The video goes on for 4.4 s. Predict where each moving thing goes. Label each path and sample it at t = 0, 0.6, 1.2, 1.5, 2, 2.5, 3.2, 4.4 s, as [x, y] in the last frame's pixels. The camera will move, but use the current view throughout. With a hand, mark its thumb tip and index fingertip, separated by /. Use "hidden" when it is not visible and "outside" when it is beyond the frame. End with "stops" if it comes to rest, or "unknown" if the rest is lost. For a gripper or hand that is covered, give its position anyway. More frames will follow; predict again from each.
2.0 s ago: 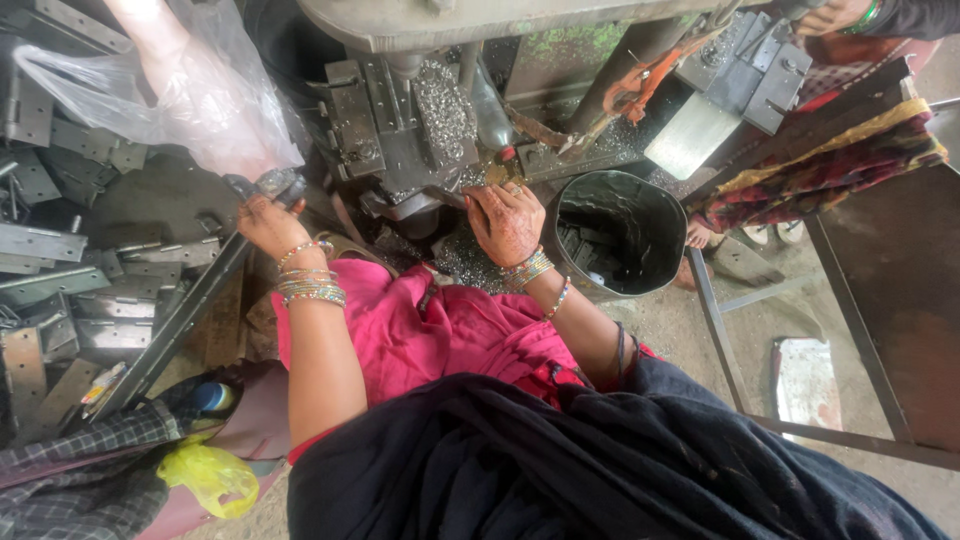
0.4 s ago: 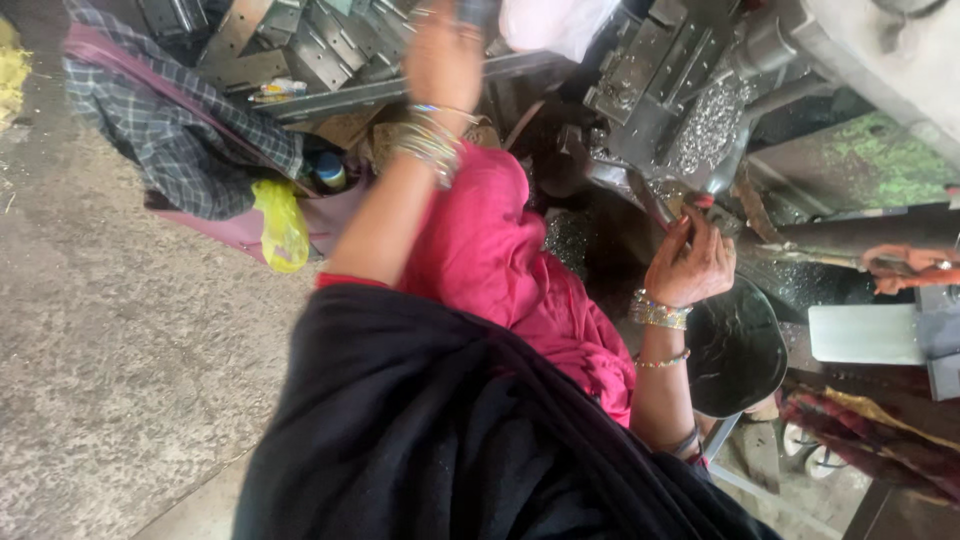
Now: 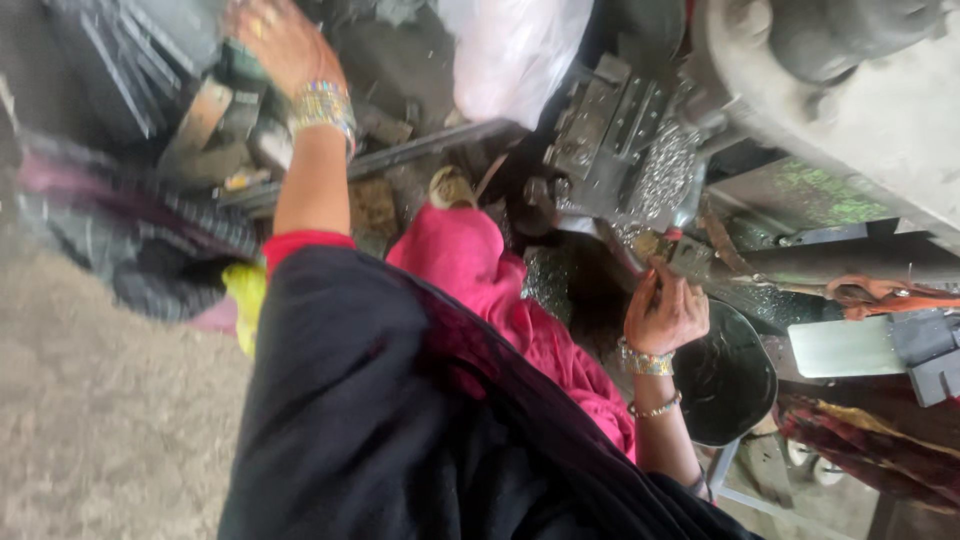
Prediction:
bent metal lever handle: [621, 255] [616, 250] [607, 246] [626, 277] [626, 277] [626, 277] [617, 269] [617, 268]
steel hinge with holes: hidden [266, 22] [444, 147] [562, 261] [558, 291] [550, 229] [521, 208] [512, 202]
right hand: [654, 270]/[653, 260] [646, 270]/[649, 268] [621, 271]/[637, 262] [551, 315]/[599, 262] [570, 309]/[577, 281] [659, 270]/[675, 244] [651, 269]/[654, 263] [654, 270]/[654, 263]

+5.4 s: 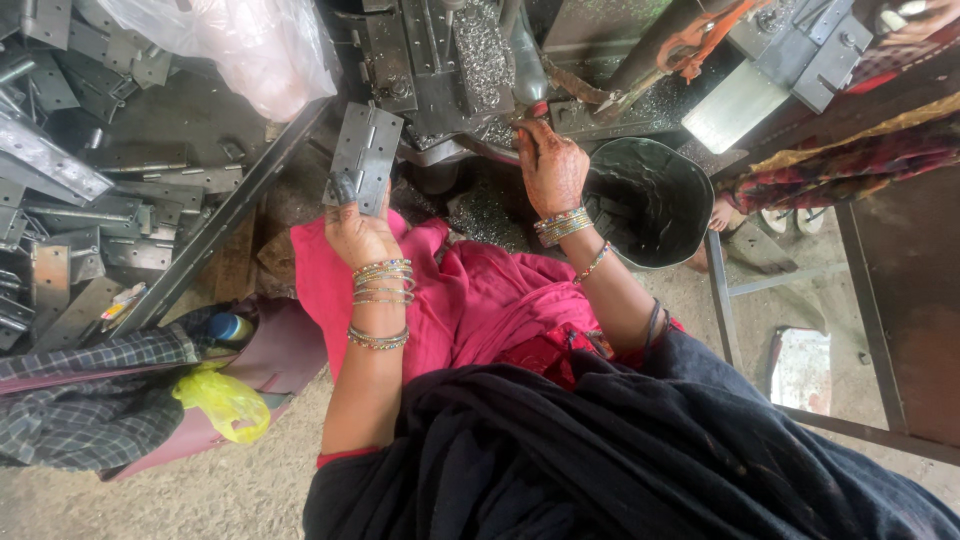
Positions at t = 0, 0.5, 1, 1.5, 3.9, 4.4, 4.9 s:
bent metal lever handle: [494, 152] [492, 152] [494, 152] [500, 155] [494, 204] [488, 194] [488, 182]
steel hinge with holes: [365, 158] [365, 160] [368, 165] [433, 102] hidden hidden hidden
left hand: [341, 186]/[341, 172] [348, 188]/[342, 174] [355, 188]/[349, 175] [437, 170]/[434, 138] unknown
right hand: [520, 134]/[520, 127] [521, 134]/[518, 125] [521, 136]/[519, 129] [521, 138]/[518, 132] [501, 228]/[519, 210] [500, 220]/[514, 201] [497, 204]/[512, 188]

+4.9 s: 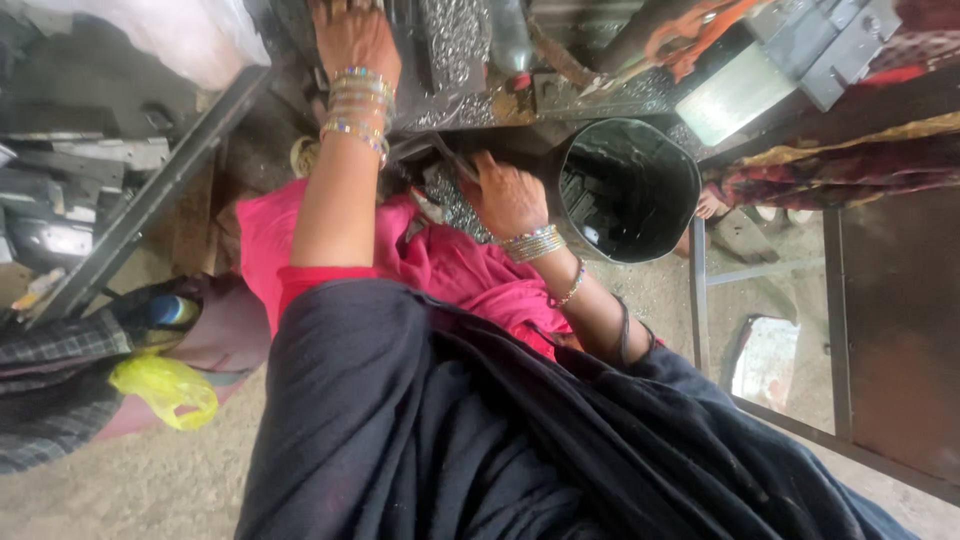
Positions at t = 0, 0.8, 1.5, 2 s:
bent metal lever handle: [458, 162] [455, 118] [455, 139] [470, 188]
steel hinge with holes: hidden [414, 35] [399, 56] [392, 55]
left hand: [378, 22]/[373, 13] [401, 47]/[390, 22] [409, 73]/[399, 52] [401, 90]/[389, 61]
right hand: [465, 187]/[484, 171] [456, 131]/[472, 119] [459, 155]/[476, 135] [471, 212]/[492, 202]

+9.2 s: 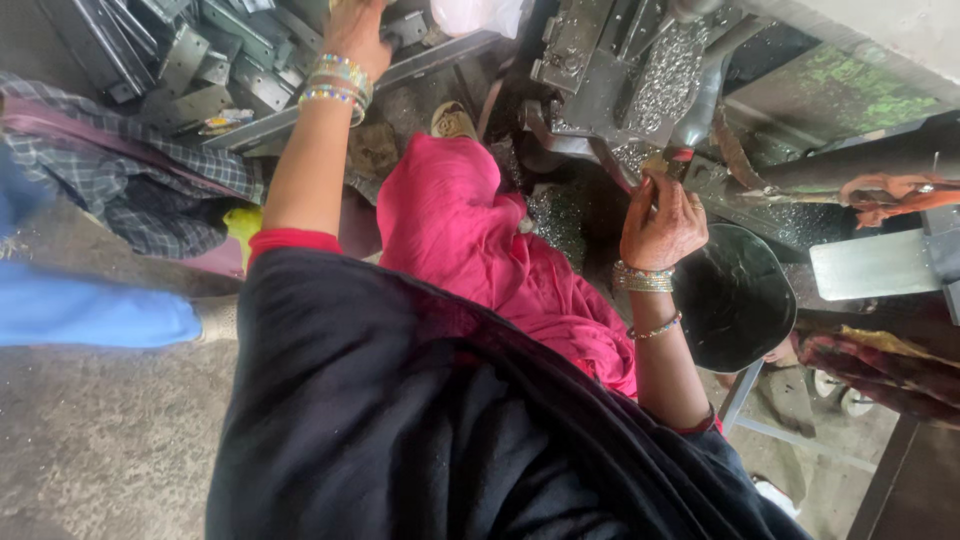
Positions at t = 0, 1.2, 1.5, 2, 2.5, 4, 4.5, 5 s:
bent metal lever handle: [615, 168] [613, 164] [613, 162] [612, 162] [612, 164] [641, 198] [641, 198] [622, 179]
steel hinge with holes: hidden [473, 56] [466, 61] [469, 60] [466, 64] [561, 205] [569, 200] [601, 102]
left hand: [393, 39]/outside [494, 86]/[458, 48] [476, 93]/[443, 49] [482, 94]/[451, 56] [478, 102]/[440, 56] [557, 206]/[561, 180] [538, 245]/[539, 186] [552, 160]/[589, 130]
right hand: [650, 180]/[648, 172] [644, 172]/[646, 173] [643, 170]/[644, 171] [642, 172]/[643, 171] [643, 176]/[643, 173] [553, 236]/[574, 186] [585, 234]/[574, 216] [629, 186]/[646, 180]

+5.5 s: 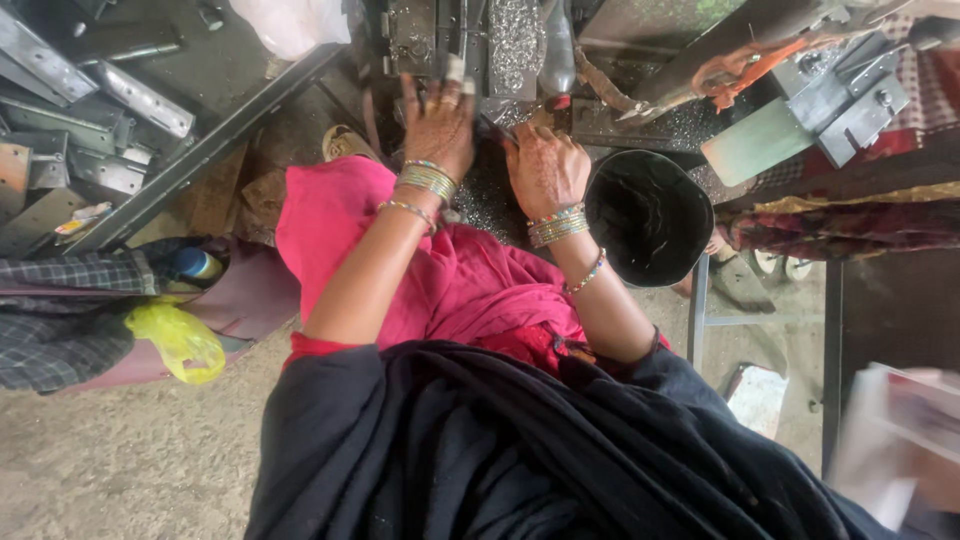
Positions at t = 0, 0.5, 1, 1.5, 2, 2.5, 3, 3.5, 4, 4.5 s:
bent metal lever handle: [497, 132] [497, 189] [497, 169] [497, 189] [494, 173] [494, 154] [486, 151] [492, 156] stops
steel hinge with holes: [451, 57] [444, 49] [450, 36] [446, 48] [446, 49] [442, 53] [439, 50] [445, 51] [438, 56] [439, 57]
left hand: [454, 122]/[465, 75] [460, 99]/[450, 86] [466, 79]/[448, 59] [462, 88]/[446, 87] [460, 90]/[445, 76] [457, 89]/[442, 72] [443, 95]/[440, 68] [460, 89]/[448, 75] [454, 94]/[441, 79] [454, 95]/[440, 69]
right hand: [505, 144]/[521, 141] [501, 216]/[523, 197] [506, 195]/[526, 181] [499, 213]/[521, 198] [505, 202]/[525, 190] [498, 178]/[516, 170] [492, 168]/[511, 157] [497, 175]/[515, 166] stops

